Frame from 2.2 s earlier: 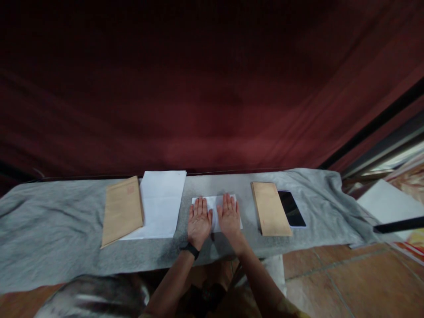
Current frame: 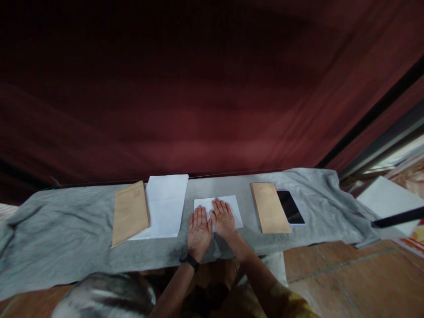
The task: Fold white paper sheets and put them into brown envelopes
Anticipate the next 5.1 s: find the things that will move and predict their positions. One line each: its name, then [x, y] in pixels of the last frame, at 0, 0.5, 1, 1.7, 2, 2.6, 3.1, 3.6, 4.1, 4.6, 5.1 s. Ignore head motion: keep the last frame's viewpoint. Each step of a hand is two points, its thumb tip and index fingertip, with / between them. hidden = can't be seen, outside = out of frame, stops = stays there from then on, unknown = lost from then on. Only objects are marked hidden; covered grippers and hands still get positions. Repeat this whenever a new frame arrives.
folded white paper sheet: [216, 214] [216, 214] [215, 214] [222, 200] [221, 221] [218, 221] stops
right hand: [213, 213]/[213, 202] [227, 215]/[232, 203] [232, 218]/[237, 207] [234, 208]/[227, 202] [241, 224]/[241, 215] [219, 221]/[217, 210] [222, 219]/[225, 206] [229, 221]/[234, 208] [228, 218]/[231, 207] [221, 216]/[223, 204] [230, 222]/[235, 209]

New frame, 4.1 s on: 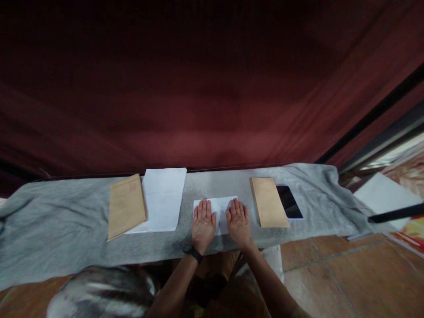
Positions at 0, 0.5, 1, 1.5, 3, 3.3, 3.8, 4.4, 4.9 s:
left hand: [213, 215]/[210, 202] [210, 215]/[206, 202] [204, 217]/[198, 205] [220, 218]/[218, 205] [205, 220]/[196, 207] [200, 225]/[192, 212] [201, 225]/[196, 214] [202, 236]/[201, 219] [197, 223]/[199, 215]
right hand: [227, 213]/[230, 202] [220, 211]/[221, 199] [229, 216]/[234, 203] [230, 220]/[236, 207] [229, 221]/[234, 207] [232, 228]/[239, 213] [234, 232]/[240, 216] [223, 244]/[221, 225] [231, 226]/[225, 218]

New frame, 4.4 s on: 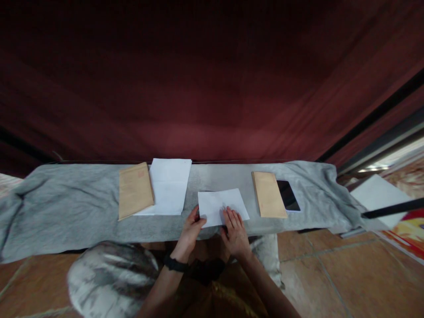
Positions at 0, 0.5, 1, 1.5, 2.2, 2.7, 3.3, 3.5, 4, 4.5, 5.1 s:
left hand: [206, 220]/[205, 206] [202, 208]/[204, 202] [203, 215]/[197, 198] [200, 207]/[203, 193] [220, 212]/[222, 197] [212, 207]/[208, 195] [219, 215]/[213, 200] [216, 214]/[209, 200] [214, 213]/[210, 199] [212, 207]/[207, 195] [220, 205]/[217, 193]
right hand: [225, 229]/[224, 212] [234, 212]/[228, 205] [241, 214]/[241, 209] [247, 215]/[244, 206] [222, 206]/[221, 197] [227, 204]/[231, 193] [227, 205]/[231, 193] [228, 205]/[231, 193] [225, 210]/[228, 198] [231, 218]/[236, 204] [232, 218]/[237, 204]

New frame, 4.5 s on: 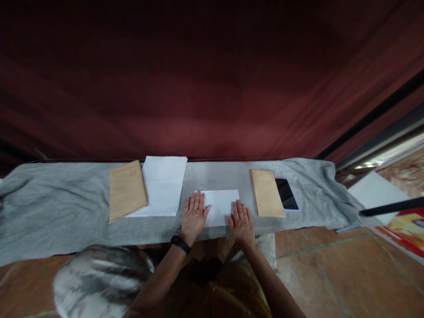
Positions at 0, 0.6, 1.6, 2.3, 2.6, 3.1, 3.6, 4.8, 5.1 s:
left hand: [208, 208]/[204, 195] [217, 205]/[214, 192] [209, 205]/[206, 192] [199, 210]/[194, 197] [210, 222]/[212, 206] [218, 232]/[213, 212] [212, 228]/[207, 211] [199, 206]/[194, 197] [201, 207]/[197, 204]
right hand: [229, 218]/[234, 204] [229, 218]/[234, 204] [223, 206]/[228, 194] [236, 215]/[242, 203] [222, 225]/[223, 210] [225, 230]/[228, 214] [237, 226]/[240, 211] [223, 203]/[228, 191] [222, 206]/[226, 194]

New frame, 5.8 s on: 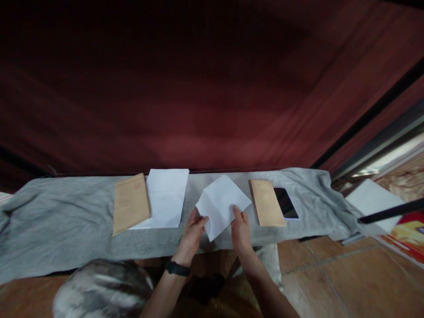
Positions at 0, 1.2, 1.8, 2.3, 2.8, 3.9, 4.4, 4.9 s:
folded white paper sheet: [223, 204] [218, 214] stops
left hand: [207, 215]/[199, 207] [215, 222]/[218, 207] [220, 220]/[218, 206] [220, 221]/[218, 206] [222, 229]/[223, 216] [217, 234]/[214, 216] [226, 217]/[221, 202] [209, 211]/[206, 200]
right hand: [236, 209]/[231, 203] [219, 216]/[219, 204] [225, 214]/[227, 203] [220, 216]/[216, 206] [220, 210]/[217, 200] [227, 242]/[227, 225] stops

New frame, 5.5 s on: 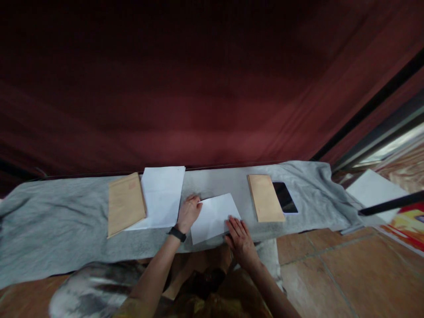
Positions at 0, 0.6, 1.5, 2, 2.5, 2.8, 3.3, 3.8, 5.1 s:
folded white paper sheet: [215, 218] [213, 217] [216, 205] stops
left hand: [200, 204]/[201, 206] [197, 222]/[197, 224] [199, 213]/[198, 216] [200, 211]/[198, 215] [200, 210]/[198, 214] [200, 210]/[199, 208] [226, 231]/[227, 214] [223, 231]/[225, 213] [218, 208]/[217, 196]
right hand: [229, 237]/[226, 222] [233, 244]/[221, 227] [229, 217]/[229, 216] [229, 214]/[230, 214] [229, 214]/[231, 214] [229, 214]/[232, 207] [230, 215]/[230, 204] [221, 228]/[222, 212] [224, 228]/[226, 212]

